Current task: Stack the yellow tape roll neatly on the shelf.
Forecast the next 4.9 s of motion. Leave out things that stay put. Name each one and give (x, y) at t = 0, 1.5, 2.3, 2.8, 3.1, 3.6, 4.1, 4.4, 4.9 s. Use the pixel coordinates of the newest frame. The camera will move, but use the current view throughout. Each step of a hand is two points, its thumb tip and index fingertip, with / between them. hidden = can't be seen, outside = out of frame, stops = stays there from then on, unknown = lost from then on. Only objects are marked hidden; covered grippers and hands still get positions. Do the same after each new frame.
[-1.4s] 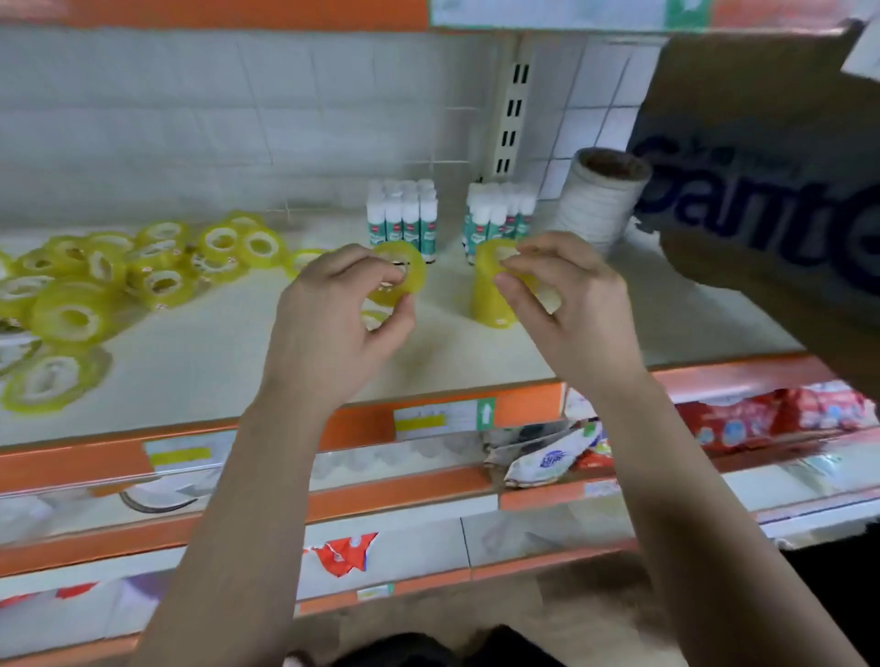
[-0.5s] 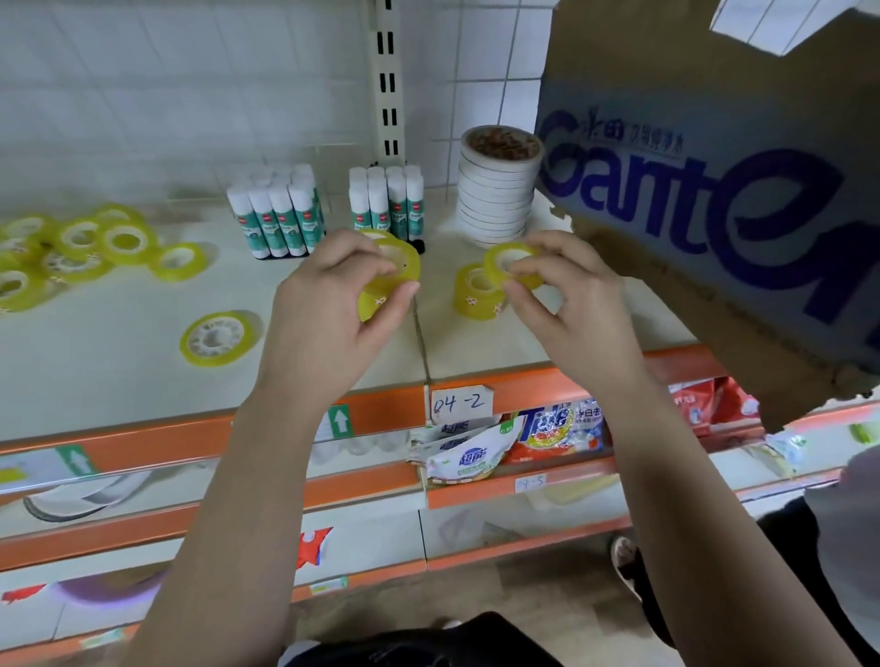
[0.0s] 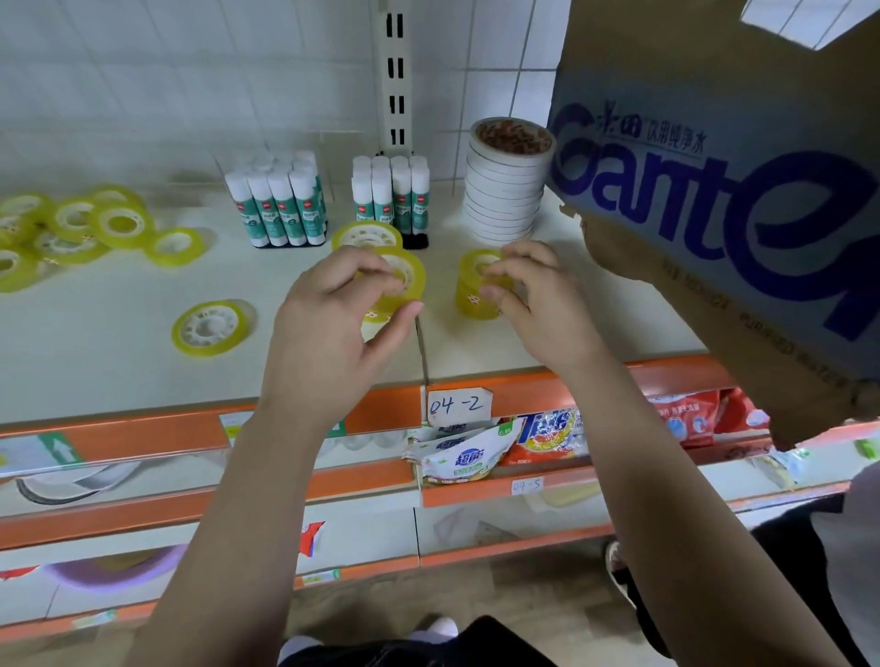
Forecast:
small yellow tape roll: (395, 276) (453, 259) (490, 266) (490, 264) (492, 264) (493, 262) (503, 263) stops
left hand: (410, 299)/(396, 290) (472, 280)/(458, 267) (513, 280)/(498, 272) (515, 278)/(495, 268) (519, 278)/(494, 269) (515, 273)/(495, 255) (252, 262)/(248, 264) outside outside
right hand: (487, 288)/(486, 273) (493, 307)/(491, 263) (558, 301)/(550, 301) (558, 302)/(551, 304) (558, 303)/(550, 304) (559, 287)/(553, 280) (362, 226)/(348, 213) (81, 274)/(70, 260) outside

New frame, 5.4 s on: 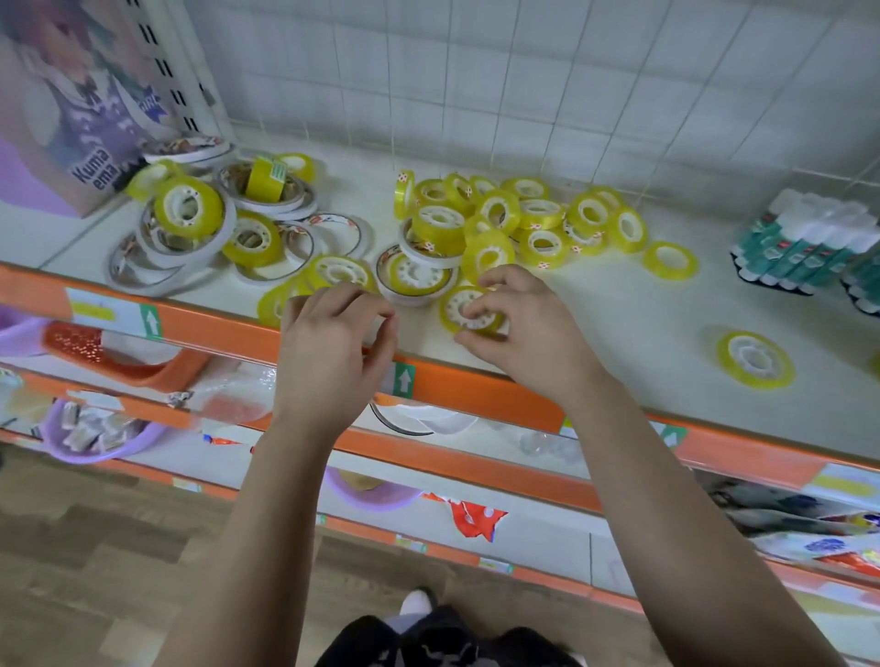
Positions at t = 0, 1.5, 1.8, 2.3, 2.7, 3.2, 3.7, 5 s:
yellow tape roll with white spoked core: (472, 311) (657, 288) (864, 311) outside outside outside outside hidden
yellow tape roll with white spoked core: hidden (561, 260) (758, 296) outside outside outside outside outside
left hand: (385, 319)/(384, 317) (568, 277)/(544, 266) (753, 317)/(718, 299) outside/(860, 331) outside/(869, 341) outside/(879, 346) outside outside
right hand: (455, 336)/(464, 319) (649, 307)/(657, 300) (853, 330)/(860, 319) outside outside outside outside outside

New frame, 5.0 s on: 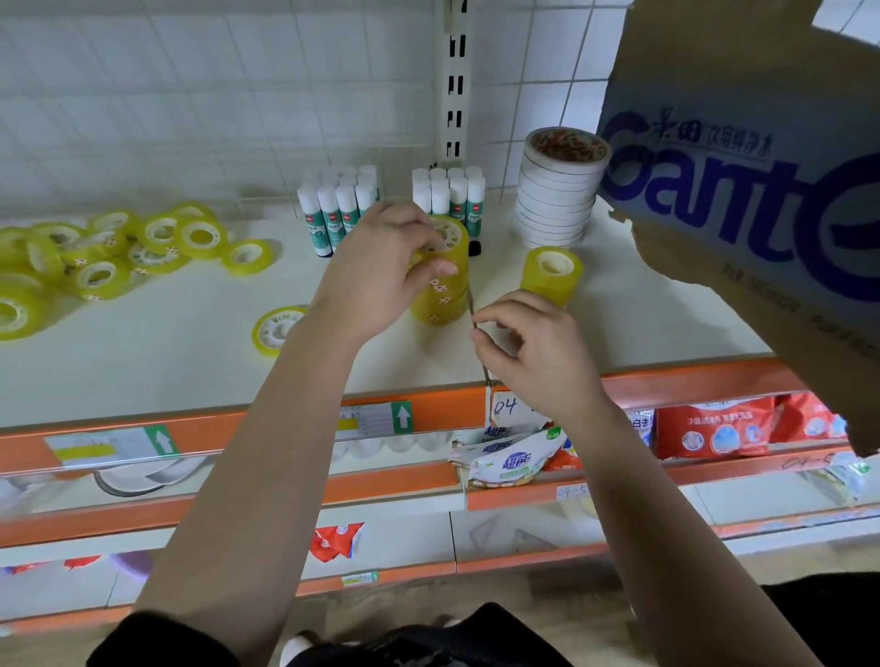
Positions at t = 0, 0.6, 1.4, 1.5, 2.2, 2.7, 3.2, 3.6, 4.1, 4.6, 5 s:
small yellow tape roll: (12, 309) (12, 309) (12, 309) (12, 309) (12, 309) (24, 308) (23, 304) (78, 299) (122, 296) (142, 291) (235, 268)
small yellow tape roll: hidden hidden hidden hidden hidden hidden hidden outside (20, 304) (22, 288) (120, 262)
left hand: (452, 263)/(435, 248) (440, 272)/(435, 240) (148, 303)/(151, 283) (90, 312)/(96, 292) outside outside outside outside (34, 328)/(26, 313) (34, 302)/(24, 294) (136, 275)/(126, 266)
right hand: (477, 329)/(476, 324) (475, 328)/(473, 322) (236, 269)/(239, 268) (180, 276)/(185, 274) outside (2, 346)/(15, 316) outside/(39, 325) (33, 323)/(82, 316) (83, 315)/(122, 310) (100, 306)/(142, 304) (205, 291)/(233, 279)

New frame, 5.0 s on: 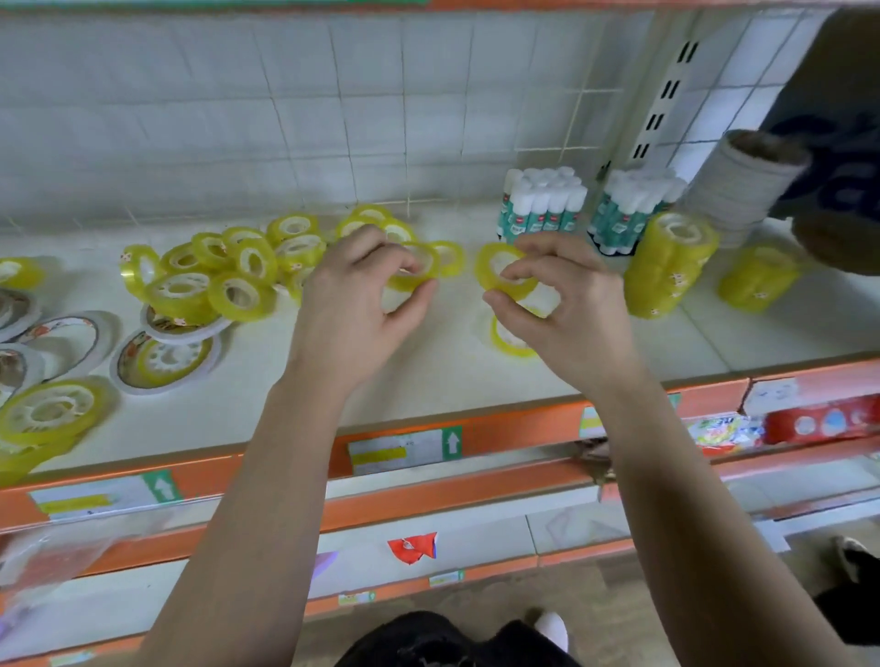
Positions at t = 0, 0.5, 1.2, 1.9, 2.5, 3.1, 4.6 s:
small yellow tape roll: (506, 270) (718, 223) (780, 262) (776, 256) (786, 260) hidden hidden
small yellow tape roll: (408, 265) (614, 245) (728, 246) (722, 244) (737, 245) (813, 248) (785, 255)
left hand: (425, 278)/(410, 270) (630, 260)/(610, 249) (752, 264)/(720, 253) (743, 263)/(711, 252) (756, 262)/(726, 252) (832, 264)/(794, 252) (799, 274)/(782, 252)
right hand: (492, 293)/(508, 280) (708, 243)/(712, 233) (776, 281)/(776, 270) (775, 272)/(764, 258) (773, 278)/(764, 260) (809, 277)/(809, 246) (811, 285)/(802, 280)

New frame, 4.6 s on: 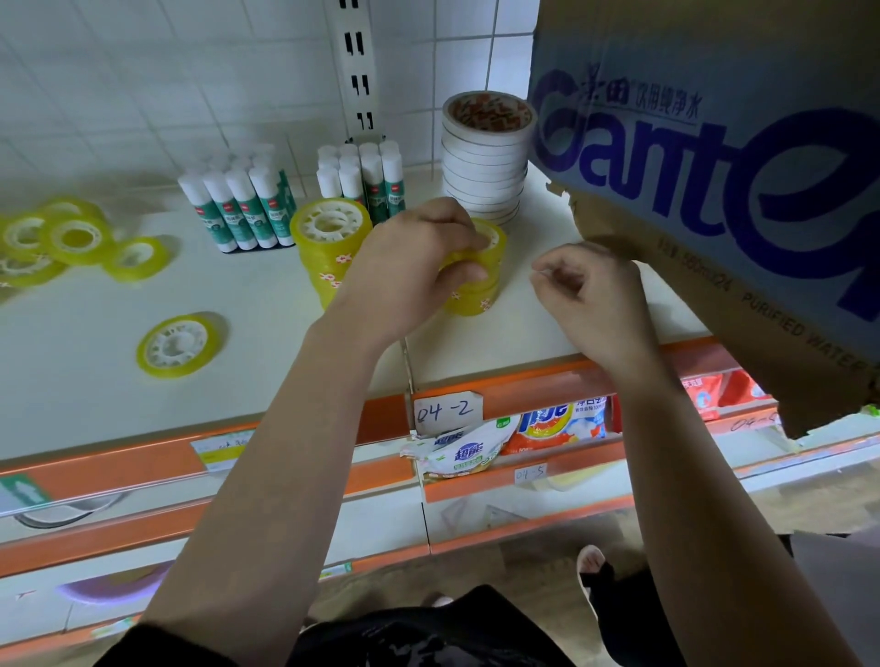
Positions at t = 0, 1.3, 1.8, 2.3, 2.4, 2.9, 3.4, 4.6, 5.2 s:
small yellow tape roll: (474, 245) (475, 244) (474, 242) (499, 220) (493, 215) (323, 192) (273, 317) (236, 320) hidden
yellow tape roll with white spoked core: (179, 345) (179, 345) (179, 345) (179, 345) (179, 345) (179, 345) (179, 345) hidden (126, 313)
left hand: (481, 268)/(481, 240) (474, 258)/(467, 244) (481, 251)/(466, 241) (510, 238)/(496, 225) (501, 234)/(488, 222) (310, 216)/(303, 203) (251, 336)/(261, 323) (181, 325)/(191, 314) outside
right hand: (537, 276)/(533, 270) (539, 276)/(533, 271) (540, 271)/(533, 264) (566, 270)/(560, 262) (565, 271)/(559, 263) (486, 248)/(479, 245) (358, 309)/(349, 304) (274, 316)/(269, 310) (100, 344)/(119, 320)

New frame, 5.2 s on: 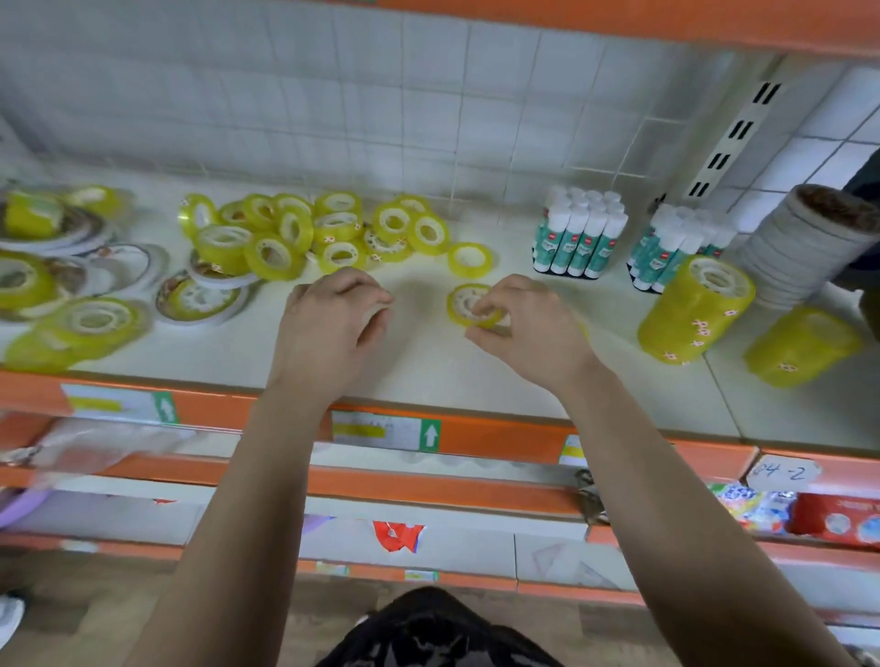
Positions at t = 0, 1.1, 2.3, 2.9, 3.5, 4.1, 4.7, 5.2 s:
yellow tape roll with white spoked core: (474, 305) (434, 279) (725, 274) (734, 277) (738, 276) hidden hidden (752, 277)
small yellow tape roll: (272, 257) (298, 264) (602, 274) (618, 273) (631, 273) (750, 261) (739, 270) (794, 253)
left hand: (384, 309)/(385, 305) (302, 281)/(293, 265) (619, 296)/(603, 281) (635, 293)/(617, 278) (649, 294)/(630, 279) (764, 285)/(736, 270) (748, 294)/(731, 270) (807, 272)/(786, 252)
right hand: (466, 328)/(473, 311) (419, 296)/(434, 290) (710, 298)/(719, 284) (717, 296)/(723, 279) (715, 306)/(718, 273) (761, 336)/(760, 317) (743, 348)/(735, 345) (774, 355)/(767, 354)

